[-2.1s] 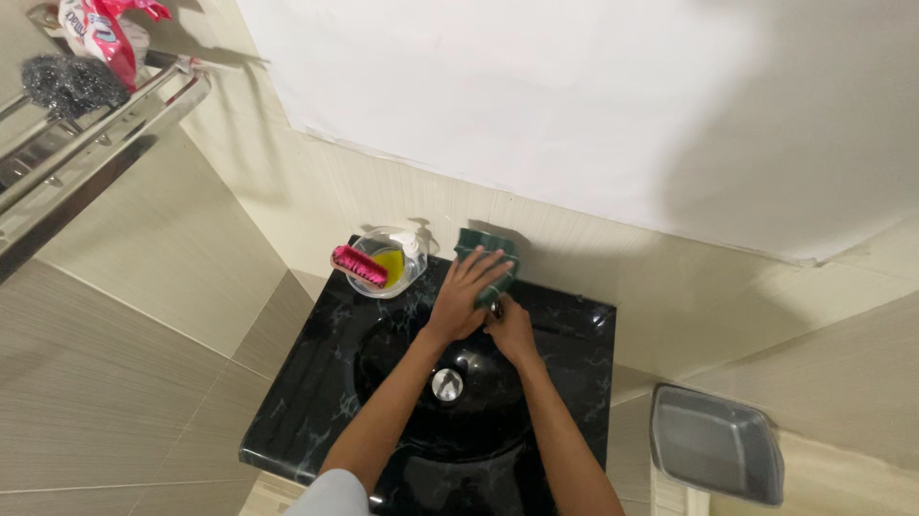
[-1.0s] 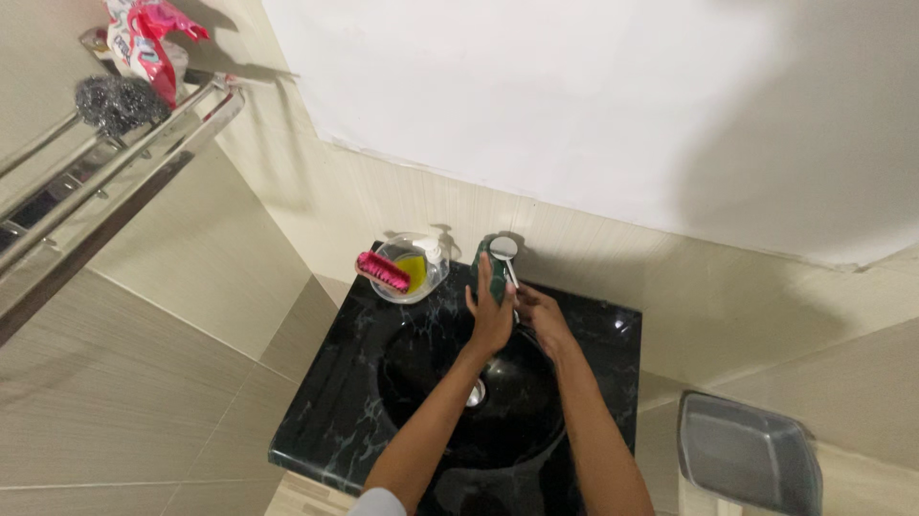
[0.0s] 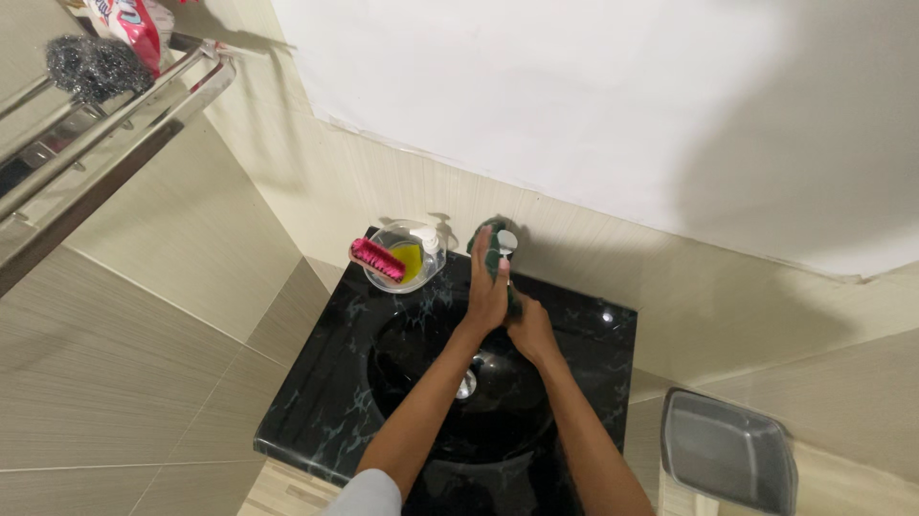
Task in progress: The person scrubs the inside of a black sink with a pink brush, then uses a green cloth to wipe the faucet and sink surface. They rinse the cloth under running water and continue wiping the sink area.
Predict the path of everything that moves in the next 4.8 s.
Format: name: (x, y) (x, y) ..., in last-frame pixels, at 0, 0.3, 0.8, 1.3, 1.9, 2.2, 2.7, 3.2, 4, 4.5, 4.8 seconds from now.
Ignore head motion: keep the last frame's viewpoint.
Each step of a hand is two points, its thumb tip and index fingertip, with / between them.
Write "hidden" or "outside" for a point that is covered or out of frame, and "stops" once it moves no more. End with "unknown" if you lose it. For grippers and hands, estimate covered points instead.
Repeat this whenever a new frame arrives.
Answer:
green checked cloth: (491, 255) (487, 255) (486, 266) (486, 273) (480, 258) stops
left hand: (504, 260)/(487, 228) (480, 237)/(493, 239) (510, 287)/(486, 252) (481, 274)/(480, 253) (479, 245)/(483, 246) (475, 248)/(486, 253) (474, 243)/(485, 248) (489, 259)/(478, 238) (471, 250)/(498, 256) (474, 243)/(488, 234) (479, 239)/(494, 244)

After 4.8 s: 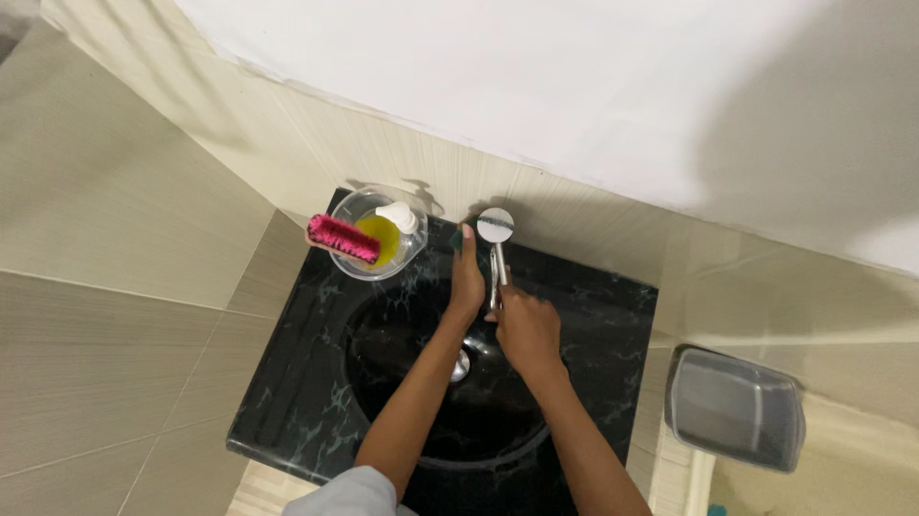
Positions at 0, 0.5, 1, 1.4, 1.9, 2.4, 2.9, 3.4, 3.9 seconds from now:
green checked cloth: (472, 248) (480, 224) (480, 221) (474, 252) (473, 260) (476, 292) (466, 262) (474, 284) (477, 286)
left hand: (464, 225)/(484, 225) (485, 238)/(481, 204) (490, 249)/(499, 211) (460, 246)/(477, 225) (466, 276)/(485, 261) (455, 273)/(496, 285) (464, 278)/(465, 243) (479, 293)/(474, 268) (483, 280)/(488, 279)
right hand: (492, 312)/(499, 305) (503, 322)/(501, 303) (497, 314)/(502, 297) (491, 316)/(501, 289) stops

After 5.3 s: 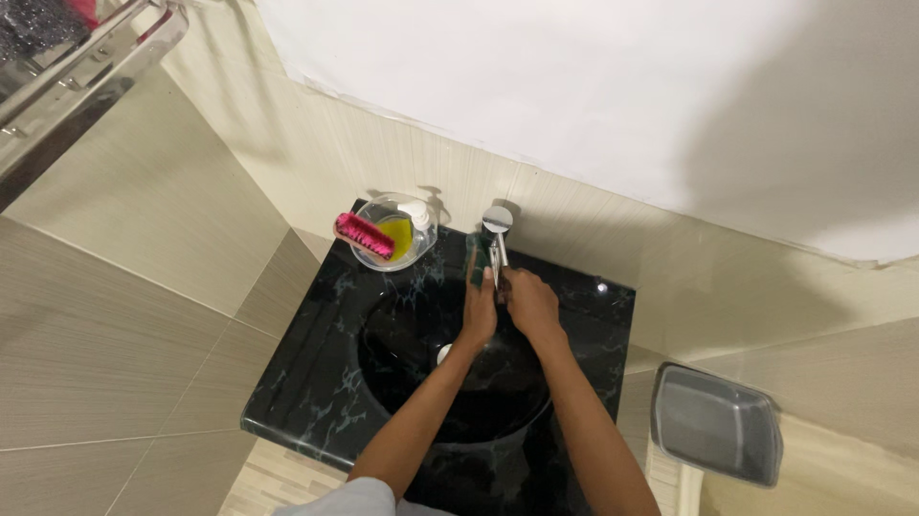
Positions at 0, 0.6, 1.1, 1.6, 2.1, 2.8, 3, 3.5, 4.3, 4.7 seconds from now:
green checked cloth: (477, 261) (487, 273) (481, 241) (479, 232) (478, 233) (477, 239) (477, 237) (490, 227) (471, 223) (469, 229)
left hand: (486, 268)/(477, 246) (503, 295)/(488, 262) (469, 241)/(480, 227) (492, 250)/(481, 219) (464, 227)/(478, 205) (473, 235)/(482, 227) (480, 242)/(473, 221) (492, 243)/(494, 224) (469, 228)/(473, 207) (481, 239)/(466, 223)
right hand: (512, 293)/(502, 280) (508, 297)/(504, 276) (506, 296)/(501, 271) (509, 292)/(500, 266) (506, 297)/(501, 268) (504, 301)/(499, 270) (513, 297)/(502, 269) (528, 269)/(519, 235) (502, 290)/(500, 274) (508, 284)/(499, 250)

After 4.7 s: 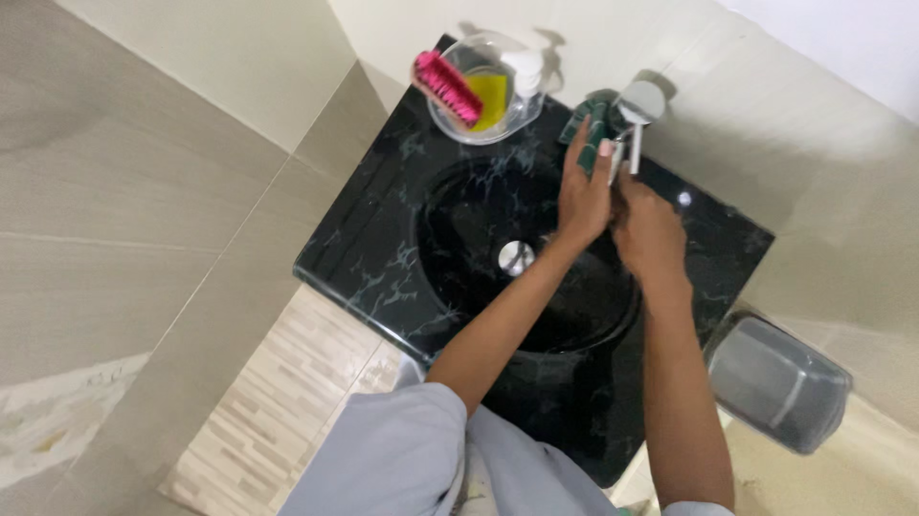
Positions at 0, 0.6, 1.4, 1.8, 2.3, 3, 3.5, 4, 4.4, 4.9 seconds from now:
green checked cloth: (590, 129) (604, 137) (614, 99) (594, 127) (613, 113) (631, 96) (633, 107) (586, 144) (593, 142) (592, 133)
left hand: (606, 146)/(587, 119) (628, 167)/(602, 118) (616, 118)/(607, 83) (606, 126)/(603, 96) (610, 138)/(603, 100) (637, 141)/(636, 94) (654, 164)/(664, 115) (577, 148)/(588, 134) (590, 126)/(606, 118) (583, 113)/(606, 121)
right hand: (620, 210)/(622, 165) (625, 203)/(627, 199) (621, 201)/(619, 162) (605, 207)/(621, 164) (611, 200)/(614, 172) (605, 223)/(605, 194) (597, 215)/(603, 195) (592, 216)/(602, 189) (594, 216)/(608, 182) (597, 212)/(609, 179)

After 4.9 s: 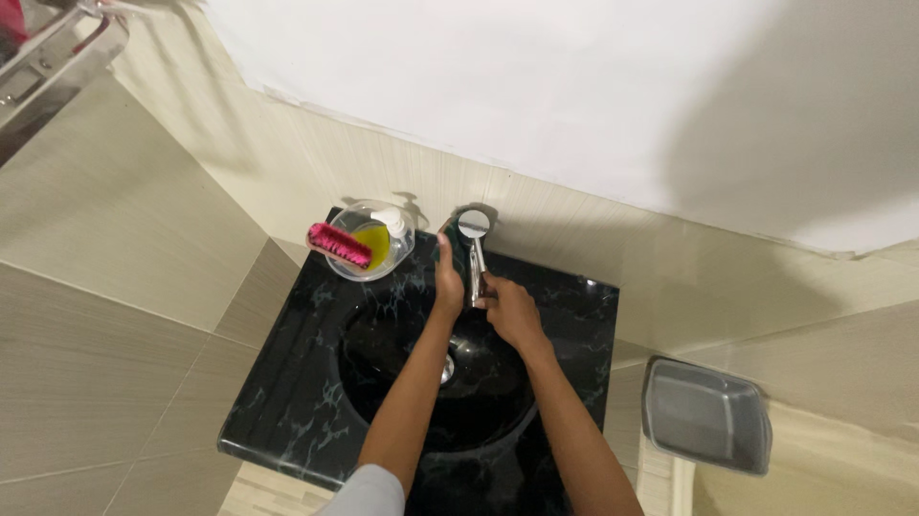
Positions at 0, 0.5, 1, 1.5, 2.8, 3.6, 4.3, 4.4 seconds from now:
green checked cloth: (458, 244) (469, 278) (458, 255) (462, 302) (536, 300) (488, 254) stops
left hand: (442, 233)/(468, 232) (470, 290)/(466, 260) (457, 261)/(454, 240) (440, 291)/(468, 293) (489, 284)/(472, 269) (459, 265)/(458, 257) (439, 258)/(446, 249) (440, 262)/(443, 247)
right hand: (479, 302)/(480, 274) (489, 299)/(483, 277) (482, 303)/(481, 275) (480, 301)/(482, 279) (533, 306)/(531, 295) (468, 287)/(485, 258) stops

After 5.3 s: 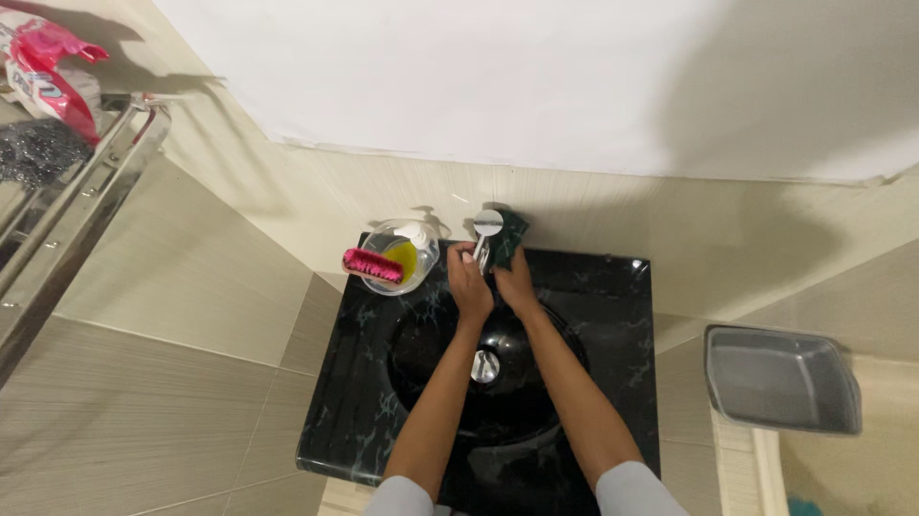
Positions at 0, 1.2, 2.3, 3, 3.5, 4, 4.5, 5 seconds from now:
green checked cloth: (505, 239) (512, 253) (516, 245) (528, 295) (529, 301) (517, 302) (541, 310) (544, 306)
left hand: (469, 258)/(474, 253) (469, 253)/(477, 251) (472, 255)/(482, 256) (507, 283)/(517, 280) (514, 279)/(505, 283) (520, 297)/(507, 287) (517, 297)/(525, 285) (525, 299)/(516, 296)
right hand: (497, 268)/(504, 242) (495, 275)/(510, 245) (504, 265)/(499, 265) (555, 290)/(537, 282) (556, 294)/(544, 275) (533, 315)/(535, 288) (620, 346)/(543, 301) (544, 305)/(536, 302)

